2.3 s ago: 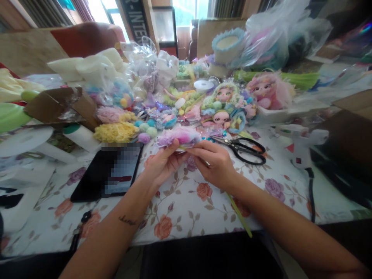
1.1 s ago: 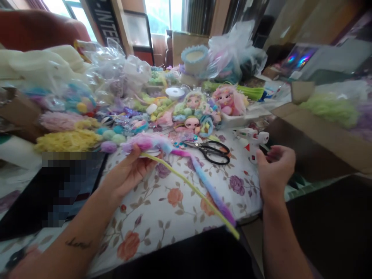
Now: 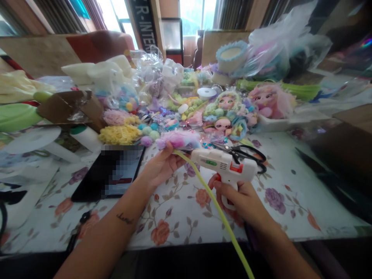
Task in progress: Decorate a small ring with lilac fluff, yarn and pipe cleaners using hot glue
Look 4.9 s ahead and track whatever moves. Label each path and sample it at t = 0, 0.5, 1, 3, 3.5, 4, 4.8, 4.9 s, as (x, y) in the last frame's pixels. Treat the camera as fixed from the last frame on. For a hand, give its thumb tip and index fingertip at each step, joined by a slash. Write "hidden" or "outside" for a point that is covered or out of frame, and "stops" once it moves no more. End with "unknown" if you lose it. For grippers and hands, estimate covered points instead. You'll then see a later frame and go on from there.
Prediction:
fluffy lilac ring ornament with yarn and pipe cleaner: (179, 142) (182, 144) (181, 144) (167, 134) (175, 138) (179, 141) (185, 146) (185, 146)
white hot glue gun: (228, 167) (221, 167) (227, 167) (320, 148) (302, 150) stops
left hand: (171, 139)/(182, 147) (177, 143)/(187, 149) (174, 141)/(184, 149) (156, 131)/(170, 134) (168, 135)/(176, 142) unknown
right hand: (211, 181)/(213, 190) (210, 182)/(211, 199) (213, 183)/(218, 199) (296, 157)/(290, 162) (293, 170)/(299, 178) (188, 167)/(194, 164) (198, 158)/(194, 163) (199, 158)/(195, 164)

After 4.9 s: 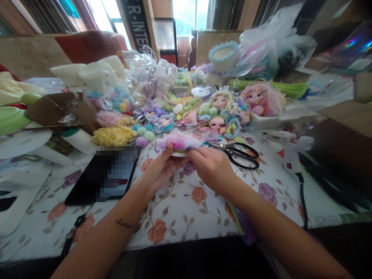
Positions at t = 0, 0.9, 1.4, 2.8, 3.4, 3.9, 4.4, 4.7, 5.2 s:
left hand: (172, 139)/(182, 144) (166, 137)/(183, 141) (175, 142)/(185, 146) (182, 149)/(177, 139) (171, 144)/(180, 140) (173, 145)/(177, 140) (171, 144)/(180, 142) (176, 147)/(182, 145) (176, 150)/(181, 147)
right hand: (194, 156)/(190, 163) (196, 157)/(187, 158) (197, 156)/(187, 155) (195, 156)/(192, 160) (194, 158)/(192, 165) (192, 156)/(192, 160) (189, 156)/(198, 162) (190, 155)/(196, 160) (193, 151)/(200, 157)

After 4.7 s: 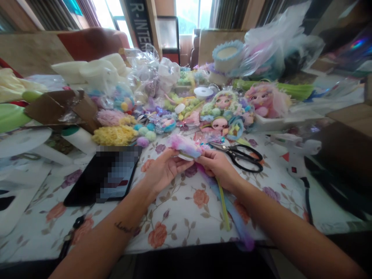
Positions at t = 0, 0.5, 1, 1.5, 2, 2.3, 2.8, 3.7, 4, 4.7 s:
left hand: (178, 149)/(184, 147) (178, 152)/(183, 148) (175, 152)/(182, 150) (178, 154)/(182, 151) (178, 154)/(179, 153) (179, 158)/(181, 155) (180, 157)/(181, 154) (182, 160)/(180, 158) (185, 158)/(184, 157) (184, 159)/(184, 158)
right hand: (193, 157)/(199, 162) (196, 152)/(203, 159) (196, 154)/(189, 153) (195, 152)/(189, 152) (193, 154)/(189, 154) (192, 155)/(189, 155) (191, 155)/(191, 157) (189, 158)/(191, 157) (188, 156)/(189, 156) (188, 157)/(189, 159)

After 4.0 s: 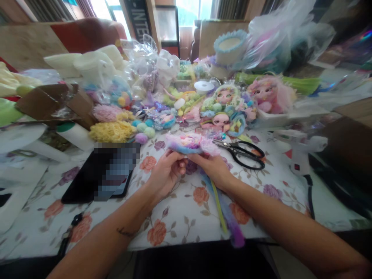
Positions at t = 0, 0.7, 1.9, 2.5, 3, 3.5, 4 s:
fluffy lilac ring ornament with yarn and pipe cleaner: (188, 144) (188, 145) (193, 140) (180, 140) (174, 139) (169, 146) (195, 175)
left hand: (184, 155)/(183, 154) (183, 156)/(183, 155) (189, 151)/(191, 146) (179, 150)/(181, 141) (174, 148)/(176, 141) (182, 152)/(179, 147) (189, 185)/(197, 175)
right hand: (188, 153)/(188, 153) (187, 154)/(188, 156) (193, 152)/(190, 149) (196, 146)/(191, 152) (196, 152)/(200, 154) (236, 155)/(220, 147) (184, 45)/(180, 39)

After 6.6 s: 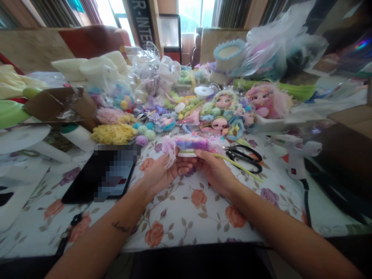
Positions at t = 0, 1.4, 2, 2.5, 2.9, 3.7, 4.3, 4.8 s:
fluffy lilac ring ornament with yarn and pipe cleaner: (191, 145) (193, 146) (192, 146) (198, 146) (196, 154) (194, 151) (205, 135) (196, 142)
left hand: (179, 145)/(189, 152) (172, 150)/(171, 132) (162, 151)/(168, 139) (166, 141)/(167, 126) (206, 148)/(205, 148) (205, 130)/(203, 138) (186, 127)/(186, 139) (193, 151)/(201, 148)
right hand: (195, 150)/(189, 153) (197, 149)/(194, 151) (197, 148)/(195, 152) (201, 148)/(200, 153) (194, 157)/(194, 159) (198, 152)/(196, 156) (213, 137)/(208, 141) (201, 146)/(201, 148)

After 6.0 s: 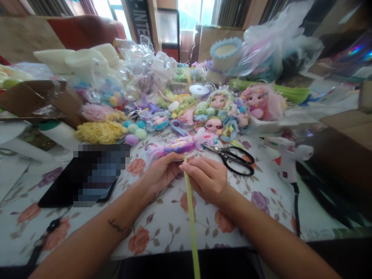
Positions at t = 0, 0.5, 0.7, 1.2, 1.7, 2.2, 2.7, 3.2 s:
white hot glue gun: (289, 153) (289, 153) (289, 153) (289, 153) (289, 153) (289, 153) (290, 152) (222, 164)
left hand: (183, 157)/(182, 157) (182, 155)/(184, 153) (181, 157)/(187, 151) (180, 157)/(184, 151) (183, 158)/(184, 158) (178, 157)/(181, 156) (167, 157)/(173, 154) (167, 156)/(173, 151)
right hand: (185, 171)/(180, 172) (191, 159)/(187, 158) (191, 158)/(188, 157) (194, 155)/(191, 161) (190, 164)/(183, 167) (248, 157)/(250, 151) (275, 159)/(289, 172) (210, 184)/(203, 184)

